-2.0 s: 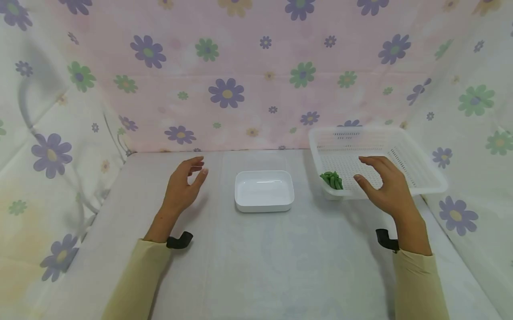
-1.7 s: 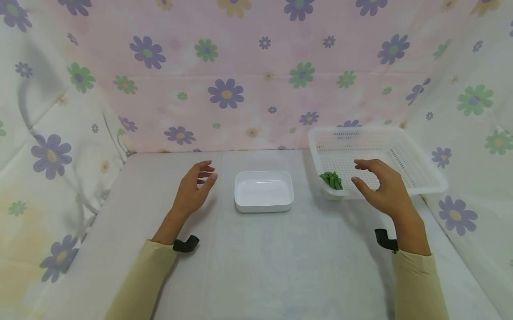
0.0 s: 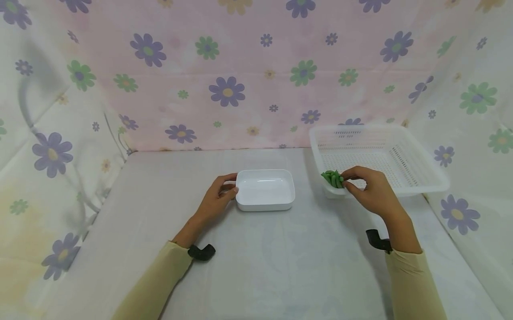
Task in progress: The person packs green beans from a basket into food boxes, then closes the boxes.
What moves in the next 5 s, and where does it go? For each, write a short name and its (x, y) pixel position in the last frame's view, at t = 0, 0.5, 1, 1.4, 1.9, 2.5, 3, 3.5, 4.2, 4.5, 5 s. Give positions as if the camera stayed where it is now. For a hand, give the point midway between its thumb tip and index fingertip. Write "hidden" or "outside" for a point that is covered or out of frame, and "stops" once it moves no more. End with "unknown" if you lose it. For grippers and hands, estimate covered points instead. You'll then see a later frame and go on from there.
green bean: (341, 181) (345, 179) (351, 174) (358, 171) (349, 175) (313, 173) (290, 174) (275, 173) (267, 178) (264, 179) (262, 184)
right hand: (337, 181) (341, 177) (348, 169) (355, 163) (346, 169) (308, 165) (284, 169) (268, 173) (260, 179) (258, 181) (258, 187)

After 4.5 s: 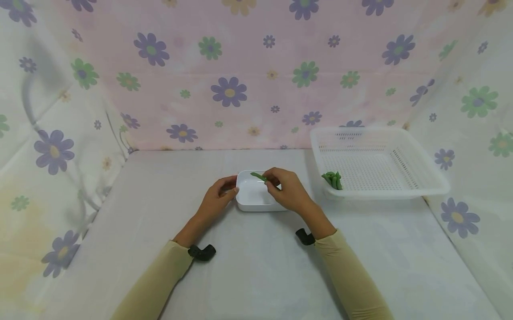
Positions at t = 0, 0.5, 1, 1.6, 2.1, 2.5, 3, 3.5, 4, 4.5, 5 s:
green bean: (265, 180) (263, 185) (262, 190) (259, 198) stops
right hand: (259, 181) (259, 188) (260, 192) (261, 192) (261, 190) (265, 187) (292, 171) (330, 162) (343, 167) (337, 185) (335, 188)

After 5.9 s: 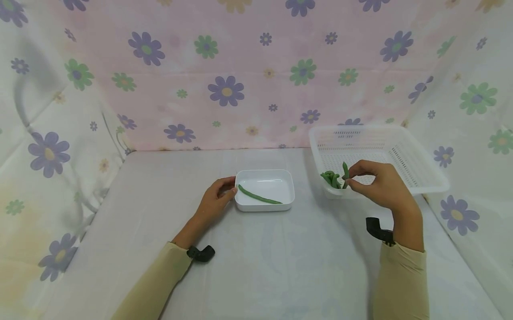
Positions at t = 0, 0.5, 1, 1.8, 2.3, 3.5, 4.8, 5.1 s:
green bean: (346, 176) (351, 169) (343, 165) (300, 167) (275, 174) (262, 186) (260, 194) (260, 194)
right hand: (342, 180) (345, 170) (338, 166) (293, 168) (268, 172) (260, 189) stops

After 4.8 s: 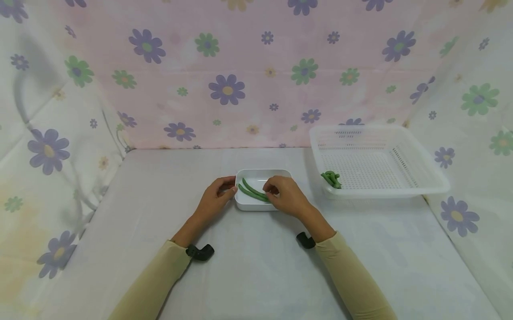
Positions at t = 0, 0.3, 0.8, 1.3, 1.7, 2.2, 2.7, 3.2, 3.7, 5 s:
green bean: hidden hidden hidden hidden hidden hidden hidden hidden (336, 177) (339, 165)
right hand: (260, 193) (258, 190) (262, 186) (281, 178) (311, 165) (342, 154) (340, 161) (332, 173) (330, 176) (333, 166)

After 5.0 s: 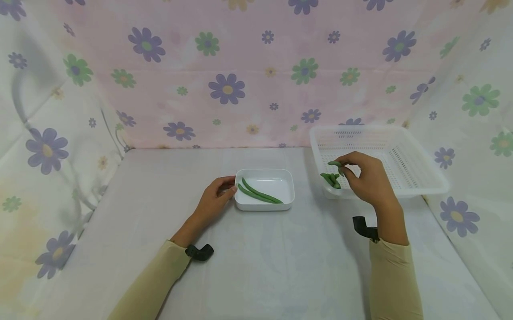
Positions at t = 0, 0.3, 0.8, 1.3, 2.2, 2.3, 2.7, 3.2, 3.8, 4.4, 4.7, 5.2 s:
green bean: (339, 165) (337, 162) (334, 157) (321, 157) (281, 175) (278, 175) (273, 182) (267, 185) (266, 190) stops
right hand: (334, 166) (332, 164) (328, 157) (314, 157) (275, 177) (273, 178) (268, 184) (264, 189) (266, 193) (267, 193) (266, 190) (271, 182)

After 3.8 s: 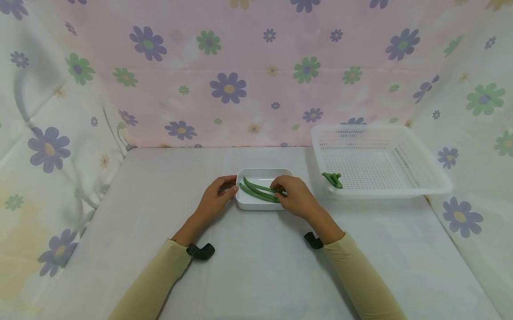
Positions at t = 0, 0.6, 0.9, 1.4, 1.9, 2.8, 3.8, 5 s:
green bean: hidden hidden hidden hidden hidden hidden (339, 180) (343, 169)
right hand: (267, 192) (268, 193) (267, 190) (272, 181) (295, 172) (338, 161) (332, 179) (340, 167)

